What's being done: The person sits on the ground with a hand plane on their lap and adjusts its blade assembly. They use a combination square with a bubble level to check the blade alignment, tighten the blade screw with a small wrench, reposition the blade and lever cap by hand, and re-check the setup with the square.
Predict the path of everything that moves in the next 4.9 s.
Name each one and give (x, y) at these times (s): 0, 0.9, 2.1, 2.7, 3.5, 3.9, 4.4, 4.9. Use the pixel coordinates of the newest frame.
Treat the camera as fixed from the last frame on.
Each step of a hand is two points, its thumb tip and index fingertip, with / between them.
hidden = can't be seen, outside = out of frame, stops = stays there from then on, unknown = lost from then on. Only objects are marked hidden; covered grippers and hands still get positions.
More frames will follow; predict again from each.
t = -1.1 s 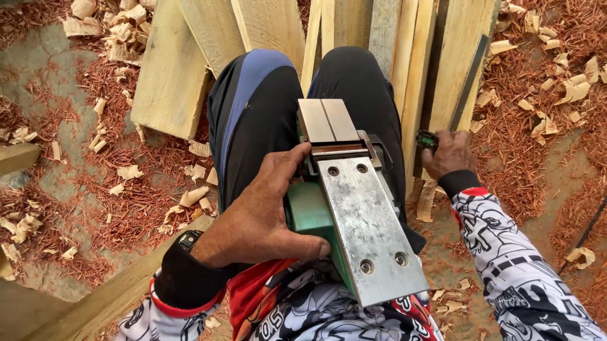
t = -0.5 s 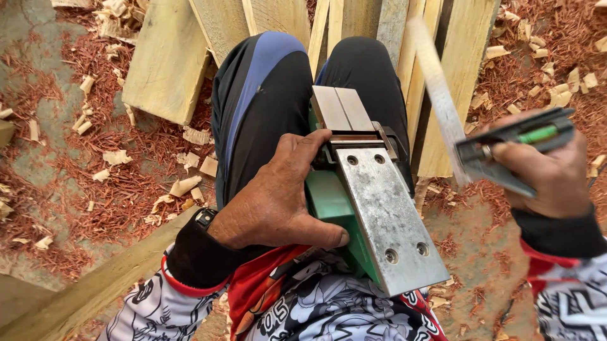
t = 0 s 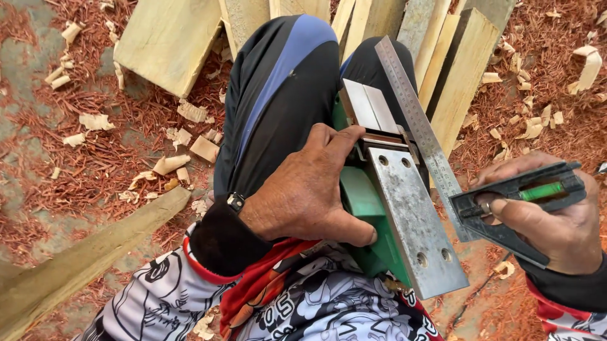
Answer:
left hand: (367, 237)/(355, 128) (357, 233)/(349, 129) (355, 233)/(346, 132) (357, 234)/(347, 135) stops
right hand: (500, 204)/(498, 185) (503, 210)/(496, 186) (505, 203)/(495, 191) (509, 216)/(503, 200) (510, 219)/(505, 203) (513, 220)/(509, 204) (514, 223)/(505, 215) (510, 224)/(501, 218)

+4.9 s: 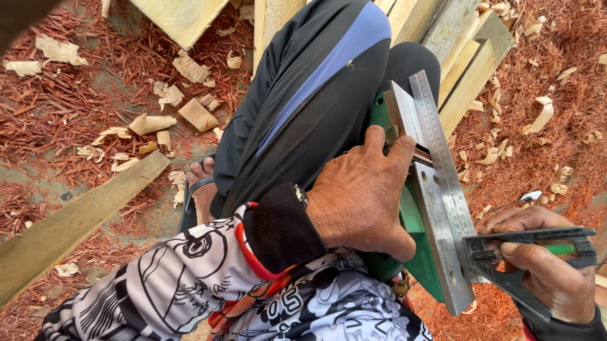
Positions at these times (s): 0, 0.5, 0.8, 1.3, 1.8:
left hand: (400, 249)/(399, 144) (400, 248)/(400, 144) (400, 247)/(400, 145) (400, 247)/(398, 146) (405, 249)/(404, 156)
right hand: (513, 249)/(505, 242) (532, 247)/(534, 236) (511, 254)/(506, 236) (512, 250)/(509, 240) (512, 239)/(512, 238)

